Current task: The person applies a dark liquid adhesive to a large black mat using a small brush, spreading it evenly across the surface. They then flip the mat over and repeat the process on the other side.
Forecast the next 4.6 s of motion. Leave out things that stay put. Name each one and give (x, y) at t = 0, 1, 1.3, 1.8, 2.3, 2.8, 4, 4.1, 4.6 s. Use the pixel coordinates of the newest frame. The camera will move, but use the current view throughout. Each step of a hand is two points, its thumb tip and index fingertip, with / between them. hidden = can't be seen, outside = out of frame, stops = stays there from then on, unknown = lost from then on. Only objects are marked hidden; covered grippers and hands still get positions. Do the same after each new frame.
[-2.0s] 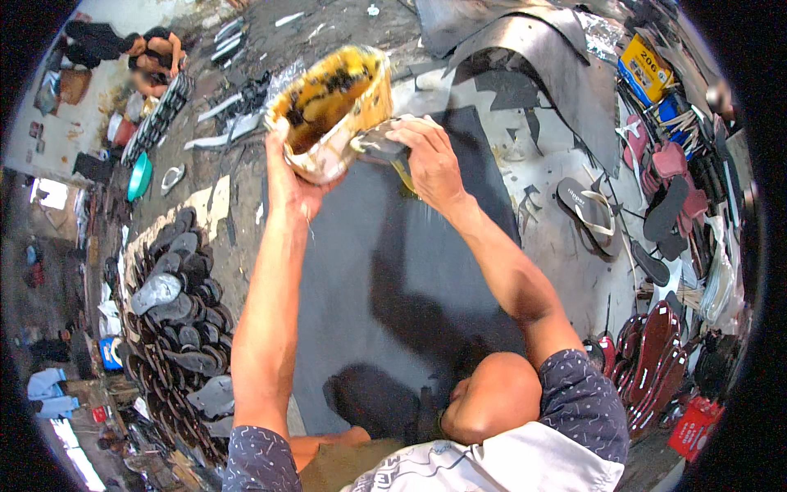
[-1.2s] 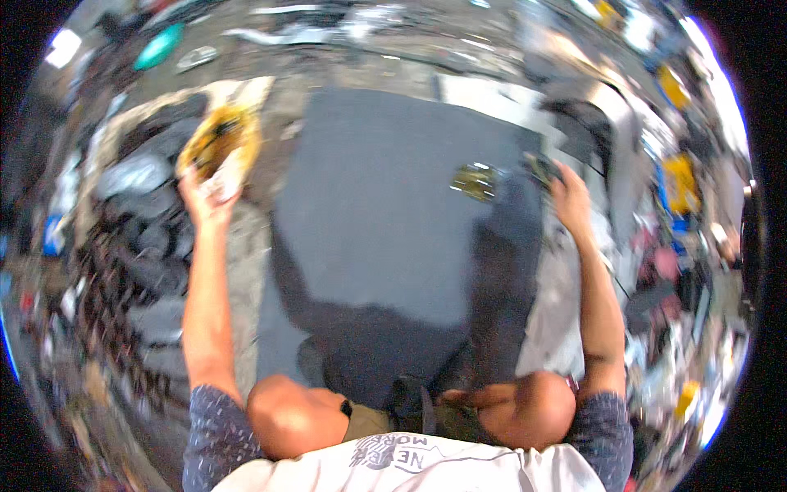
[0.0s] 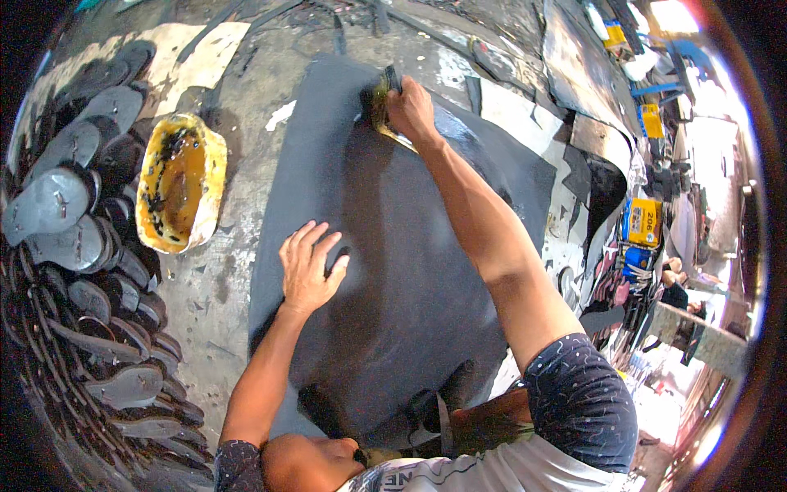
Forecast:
small flat glue spreader: (389, 89) (321, 119) (452, 179) (480, 347) (485, 407) (483, 400) (549, 187) (558, 171) (543, 169)
left hand: (346, 259)/(339, 235) (348, 261)/(344, 246) (349, 243)/(348, 231) (361, 230)/(364, 214) (351, 213)/(351, 196) (352, 215)/(352, 198) (359, 235)/(365, 218) (364, 235)/(369, 218) (367, 235)/(374, 219)
right hand: (393, 93)/(400, 90) (328, 116)/(305, 115) (470, 179)/(453, 172) (493, 356)/(487, 343) (488, 421)/(492, 406) (481, 410)/(492, 406) (552, 180)/(549, 190) (555, 166)/(557, 173) (542, 174)/(544, 170)

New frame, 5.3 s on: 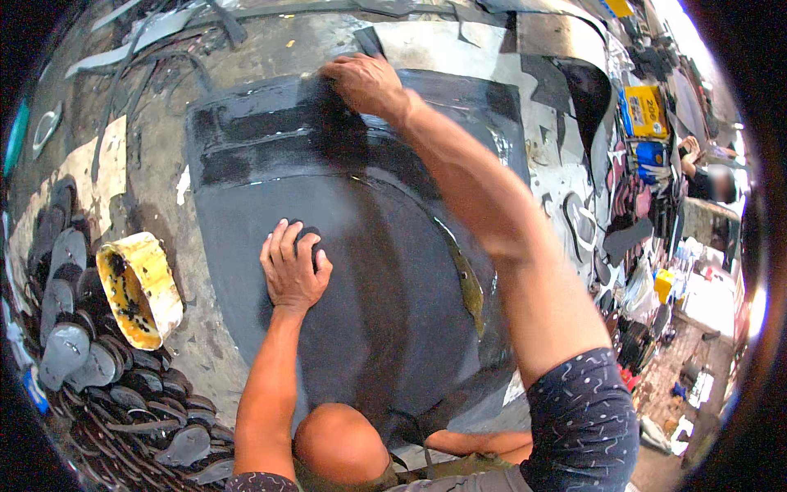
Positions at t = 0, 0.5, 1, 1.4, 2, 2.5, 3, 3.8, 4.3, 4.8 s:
small flat glue spreader: (332, 76) (496, 188) (443, 105) (470, 209) (488, 367) (480, 406) (484, 413) (491, 345) (449, 196) (240, 154)
left hand: (318, 253)/(312, 237) (309, 251)/(304, 236) (313, 252)/(308, 236) (301, 252)/(298, 237) (281, 214)/(275, 194) (305, 344)/(300, 321) (284, 352)/(269, 329) (293, 361)/(283, 345) (311, 371)/(300, 355) (319, 370)/(307, 353)
right hand: (338, 82)/(326, 71) (514, 192)/(501, 180) (451, 114)/(446, 96) (496, 206)/(477, 199) (502, 372)/(494, 364) (486, 416)/(484, 405) (483, 418)/(492, 414) (492, 351)/(500, 336) (446, 201)/(457, 198) (244, 164)/(247, 144)

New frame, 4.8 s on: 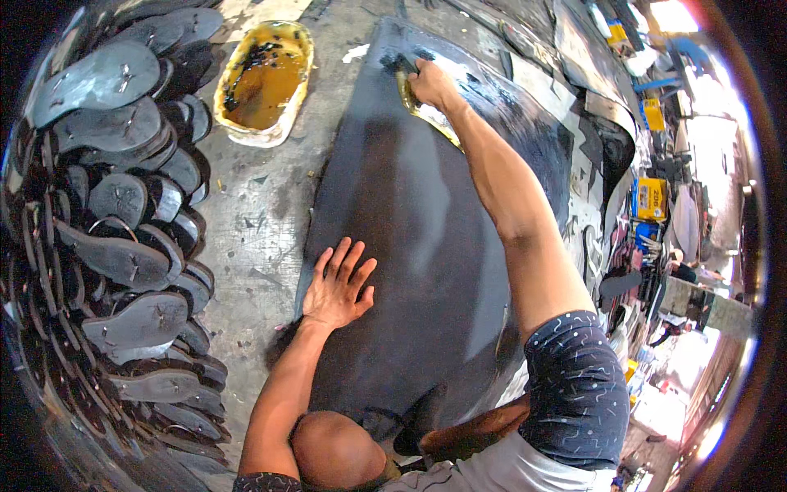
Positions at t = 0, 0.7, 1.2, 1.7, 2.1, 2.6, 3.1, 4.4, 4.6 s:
small flat glue spreader: (407, 71) (349, 140) (498, 200) (509, 332) (472, 200) (351, 150) (426, 218) (464, 422) (462, 429)
left hand: (370, 288)/(373, 260) (372, 285)/(376, 257) (362, 286)/(368, 260) (364, 283)/(370, 258) (360, 284)/(367, 258) (370, 286)/(373, 260) (366, 286)/(371, 259) (339, 334)/(356, 302) (328, 350)/(342, 324)
right hand: (410, 77)/(414, 70) (363, 140)/(346, 129) (516, 207)/(500, 195) (517, 340)/(516, 329) (473, 205)/(476, 203) (353, 162)/(350, 143) (454, 222)/(430, 213) (466, 428)/(466, 419) (475, 435)/(472, 424)

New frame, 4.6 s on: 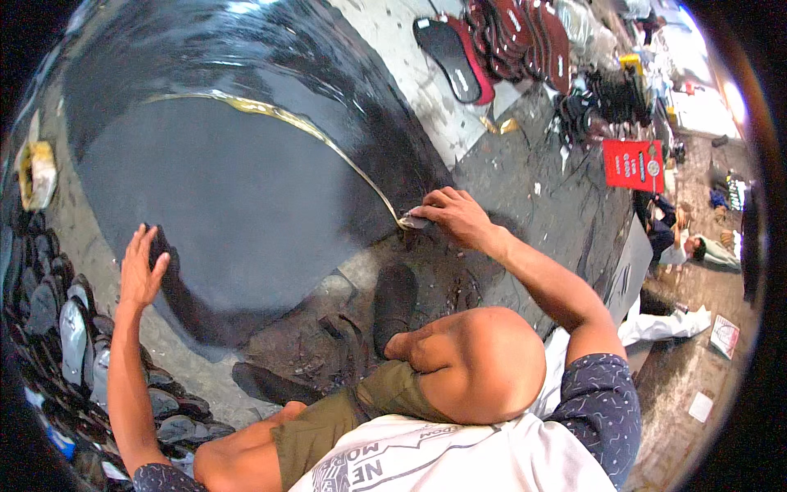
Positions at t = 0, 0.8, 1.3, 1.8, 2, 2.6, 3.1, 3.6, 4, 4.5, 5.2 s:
small flat glue spreader: (416, 220) (159, 207) (397, 121) (190, 66) (126, 104) (101, 209) (110, 184) (294, 144) (390, 218) (367, 188) (135, 162)
left hand: (162, 257)/(150, 227) (164, 313)/(165, 305) (166, 298)/(172, 299) (153, 274)/(149, 273) (152, 275)/(147, 272) (153, 273)/(148, 269) (154, 274)/(149, 272) (151, 285)/(138, 280) (147, 288)/(135, 283) (150, 290)/(143, 282) (156, 291)/(155, 285)
right hand: (448, 215)/(419, 202) (179, 191)/(169, 184) (397, 128)/(411, 111) (188, 75)/(197, 62) (126, 109)/(132, 96) (99, 193)/(91, 206) (113, 165)/(106, 178) (315, 128)/(293, 130) (414, 214)/(390, 207) (407, 192)/(373, 176) (139, 168)/(139, 149)

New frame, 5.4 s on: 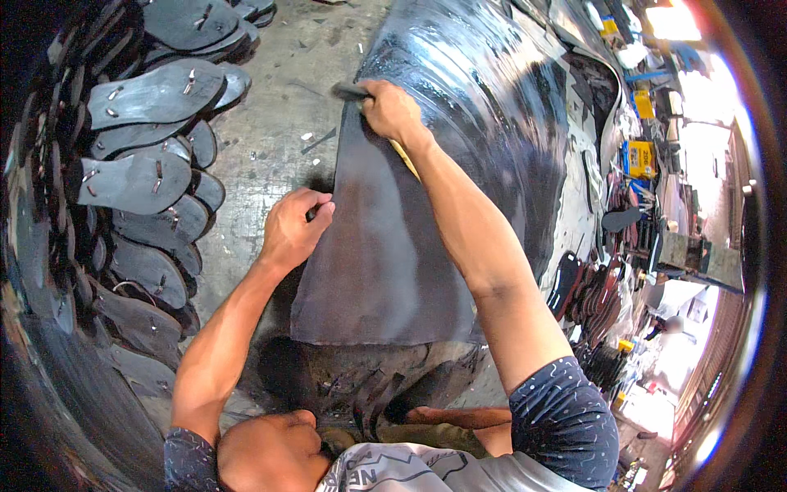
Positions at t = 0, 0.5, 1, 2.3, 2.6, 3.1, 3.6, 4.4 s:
small flat glue spreader: (352, 93) (340, 145) (331, 202) (452, 162) (380, 209) (415, 139) (323, 318) (448, 200)
left hand: (332, 207)/(325, 197) (305, 269)/(297, 261) (286, 304)/(281, 300) (267, 277)/(264, 264) (273, 280)/(270, 266) (281, 276)/(280, 270) stops
right hand: (365, 106)/(358, 91) (368, 156)/(347, 137) (357, 215)/(339, 195) (459, 195)/(458, 164) (418, 230)/(412, 202) (420, 153)/(424, 136) (353, 327)/(334, 308) (440, 234)/(434, 205)

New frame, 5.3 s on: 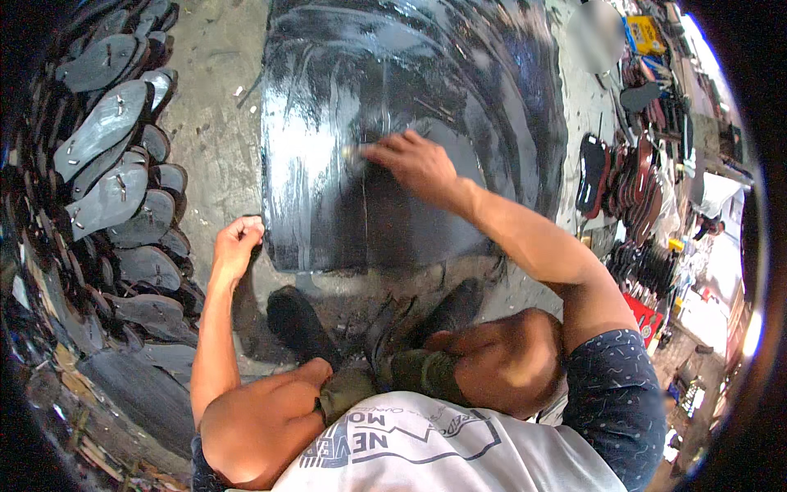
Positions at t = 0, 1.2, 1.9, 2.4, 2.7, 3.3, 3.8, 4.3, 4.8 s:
small flat glue spreader: (357, 154) (412, 74) (427, 242) (437, 96) (432, 221) (496, 189) (463, 161) (467, 249) (521, 169)
left hand: (259, 228)/(260, 224) (254, 227)/(255, 223) (250, 220)/(249, 216) (247, 224)/(248, 220) (245, 223)/(245, 220) (245, 221)/(250, 223) (238, 222)/(242, 223) (246, 219)/(246, 216) (254, 218)/(253, 214)
right hand: (394, 165)/(367, 152) (435, 94)/(418, 75) (457, 251)/(447, 227) (459, 118)/(450, 99) (462, 229)/(443, 213) (509, 199)/(507, 178) (490, 172)/(474, 156) (486, 260)/(477, 243) (528, 181)/(524, 156)

